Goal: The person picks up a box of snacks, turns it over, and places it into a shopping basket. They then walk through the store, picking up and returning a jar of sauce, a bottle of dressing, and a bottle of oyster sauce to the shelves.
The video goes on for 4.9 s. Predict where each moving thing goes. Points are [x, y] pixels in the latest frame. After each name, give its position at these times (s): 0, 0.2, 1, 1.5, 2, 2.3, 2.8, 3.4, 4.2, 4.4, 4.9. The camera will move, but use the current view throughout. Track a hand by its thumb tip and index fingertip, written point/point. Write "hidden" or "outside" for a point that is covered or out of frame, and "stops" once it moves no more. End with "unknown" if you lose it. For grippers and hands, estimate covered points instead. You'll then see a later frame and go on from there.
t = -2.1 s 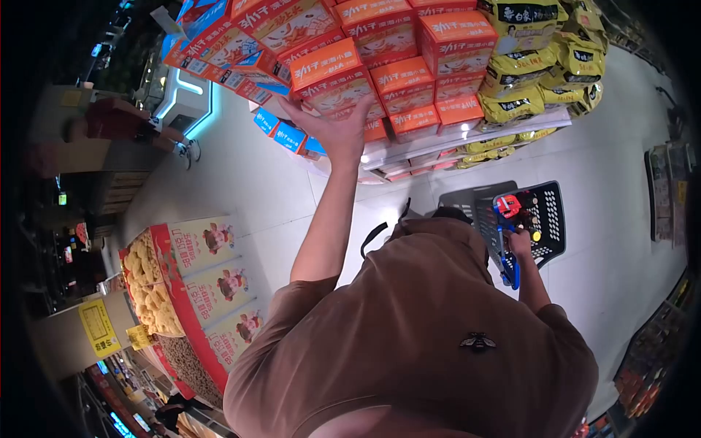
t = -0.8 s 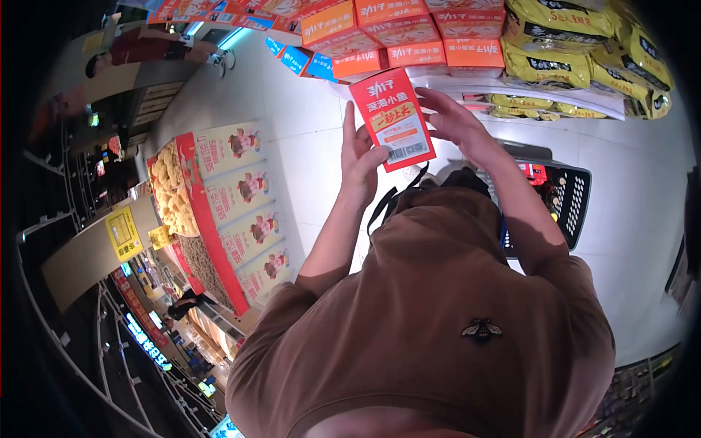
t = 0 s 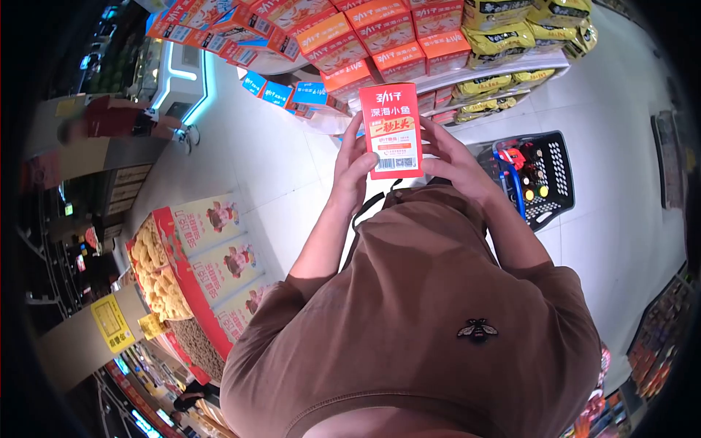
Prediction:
red-orange snack box: [391, 130] [382, 151] [391, 168] [492, 159] [530, 168] [511, 173] [454, 185] [454, 186] [516, 171] [518, 171] [499, 187]
left hand: [374, 156]/[361, 114] [359, 176]/[357, 130] [364, 198]/[367, 136] [483, 181]/[453, 122] [518, 194]/[505, 144] [495, 210]/[481, 148] [420, 223]/[414, 166] [407, 216]/[415, 163] [506, 220]/[492, 153] [511, 226]/[507, 164] [451, 195]/[437, 143]
right hand: [419, 164]/[416, 117] [404, 189]/[409, 138] [406, 214]/[416, 150] [502, 197]/[501, 160] [559, 186]/[538, 162] [546, 184]/[527, 159] [496, 187]/[478, 163] [495, 195]/[479, 168] [543, 175]/[520, 158] [536, 174]/[510, 158] [516, 186]/[463, 181]

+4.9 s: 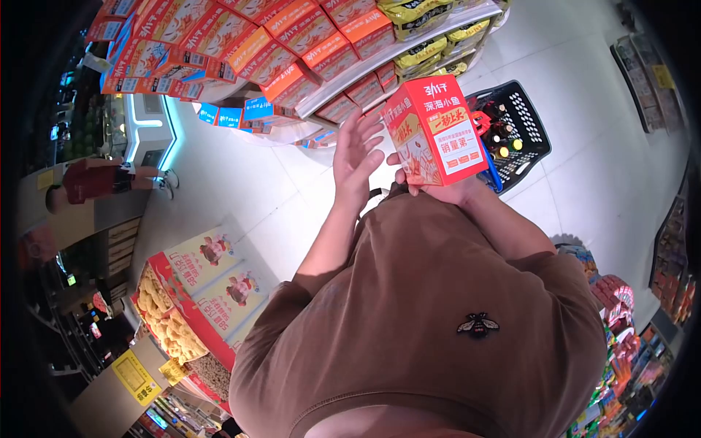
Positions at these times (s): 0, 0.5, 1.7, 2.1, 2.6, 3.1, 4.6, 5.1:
red-orange snack box: [436, 131] [376, 174] [410, 151] [443, 127] [429, 131] [393, 145] [442, 149] [431, 155]
left hand: [380, 150]/[360, 108] [332, 153]/[370, 150] [360, 115]/[398, 115] [405, 95]/[423, 103] [384, 101]/[402, 102] [320, 133]/[356, 122] [393, 137]/[404, 113] [374, 159]/[396, 128]
right hand: [454, 125]/[397, 137] [394, 166]/[357, 169] [451, 154]/[431, 146] [490, 135]/[470, 121] [461, 137]/[446, 125] [428, 140]/[411, 138] [479, 131]/[446, 125] [462, 135]/[423, 133]

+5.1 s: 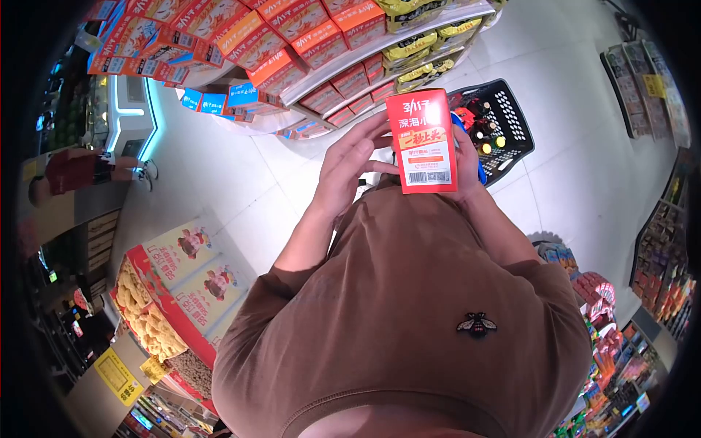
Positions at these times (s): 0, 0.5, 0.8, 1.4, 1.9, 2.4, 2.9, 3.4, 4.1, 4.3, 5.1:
red-orange snack box: [422, 140] [426, 146] [444, 142] [444, 119] [430, 137] [341, 154] [348, 195] [345, 197] [328, 198] [323, 202] [292, 196]
left hand: [368, 137]/[388, 111] [364, 141]/[392, 118] [389, 132]/[413, 111] [436, 159]/[409, 93] [413, 163]/[399, 102] [346, 124]/[370, 120] [386, 148]/[398, 157] [372, 142]/[407, 159] [365, 149]/[398, 150] [359, 158]/[389, 142] [298, 154]/[340, 139]
right hand: [453, 124]/[413, 120] [451, 129]/[404, 124] [469, 126]/[425, 116] [464, 147]/[459, 105] [443, 165]/[456, 99] [423, 214]/[396, 155] [411, 228]/[388, 208] [408, 229]/[386, 219] [385, 229]/[362, 220] [381, 232]/[357, 223] [330, 228]/[312, 211]

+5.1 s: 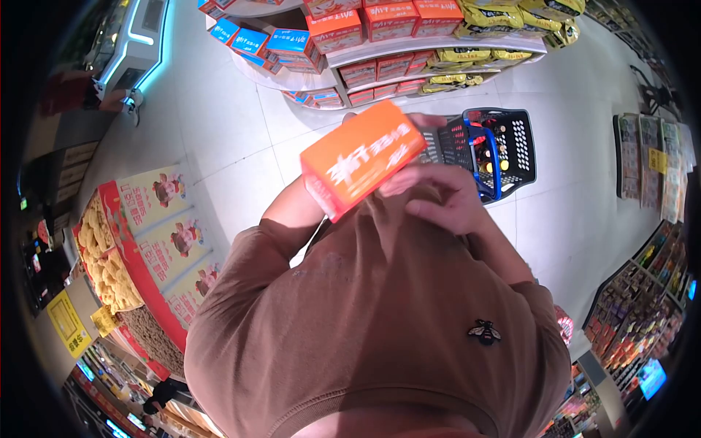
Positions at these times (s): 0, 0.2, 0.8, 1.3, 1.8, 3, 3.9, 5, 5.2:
red-orange snack box: [363, 159] [381, 127] [424, 129] [472, 109] [518, 101] [477, 110] [511, 124] [524, 126] [529, 128]
left hand: [398, 116]/[429, 119] [381, 114]/[417, 119] [398, 124]/[432, 140] [470, 85]/[471, 97] [540, 60]/[526, 63] [468, 58]/[471, 56] [527, 76]/[521, 76] [530, 126]/[520, 89] [530, 133]/[528, 97]
right hand: [409, 205]/[394, 181] [439, 148]/[440, 112] [466, 111]/[460, 97] [516, 100]/[496, 89] [540, 123]/[518, 101] [502, 122]/[458, 106] [526, 141]/[498, 118] [540, 150]/[548, 128] [545, 153]/[553, 127]

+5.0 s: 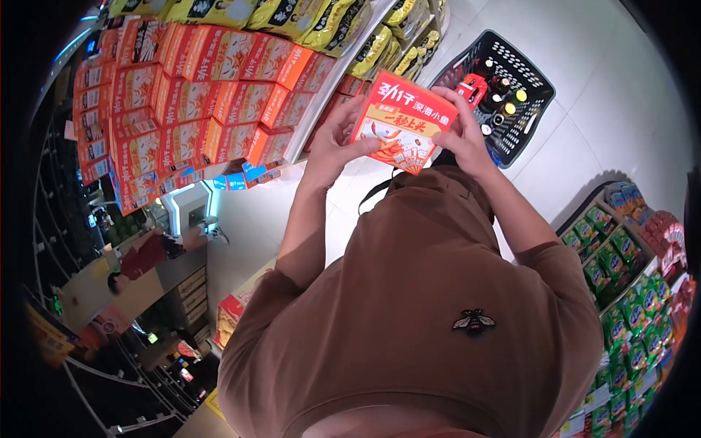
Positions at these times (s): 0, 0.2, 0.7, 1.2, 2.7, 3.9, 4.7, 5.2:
red-orange snack box: [404, 123] [416, 115] [453, 96] [497, 106] [478, 102] stops
black shopping basket with blue handle: [494, 96] [494, 96] [494, 96] [490, 98] [489, 97] [487, 100] [439, 149] [407, 180]
left hand: [380, 144]/[363, 99] [398, 140]/[381, 91] [443, 100]/[424, 61] [469, 115]/[471, 108] [459, 112]/[463, 100] [371, 304]/[373, 296] [299, 286]/[303, 281] [269, 262]/[273, 257]
right hand: [433, 137]/[434, 92] [443, 133]/[441, 83] [479, 103]/[477, 75] [495, 104]/[512, 114] [473, 123]/[475, 125] [456, 142]/[460, 143] [372, 213]/[383, 213] [336, 249]/[344, 248]

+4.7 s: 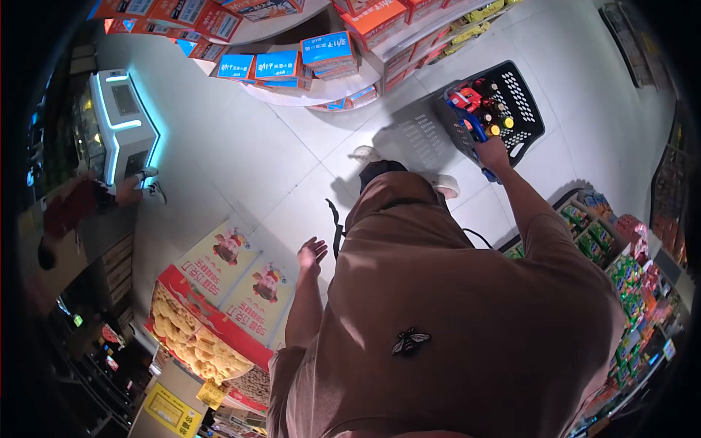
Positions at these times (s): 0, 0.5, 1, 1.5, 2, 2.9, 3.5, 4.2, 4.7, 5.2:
black shopping basket with blue handle: [494, 114] [450, 131] [395, 161] [337, 192] [292, 190] [218, 188] [183, 171] [141, 161] [128, 146] [124, 141]
left hand: [312, 243]/[316, 236] [275, 203]/[280, 197] [226, 232]/[231, 226] [220, 243]/[225, 239] [180, 206]/[186, 203] [139, 156]/[145, 152] [113, 152]/[119, 148] [107, 134]/[113, 131] [101, 98]/[107, 95] [105, 86]/[111, 83]
right hand: [477, 143]/[483, 147] [424, 180]/[428, 181] [379, 204]/[388, 205] [322, 219]/[329, 218] [274, 209]/[281, 213] [206, 176]/[213, 181] [176, 163]/[183, 164] [138, 156]/[143, 159] [124, 151]/[130, 152] [122, 147]/[127, 149]

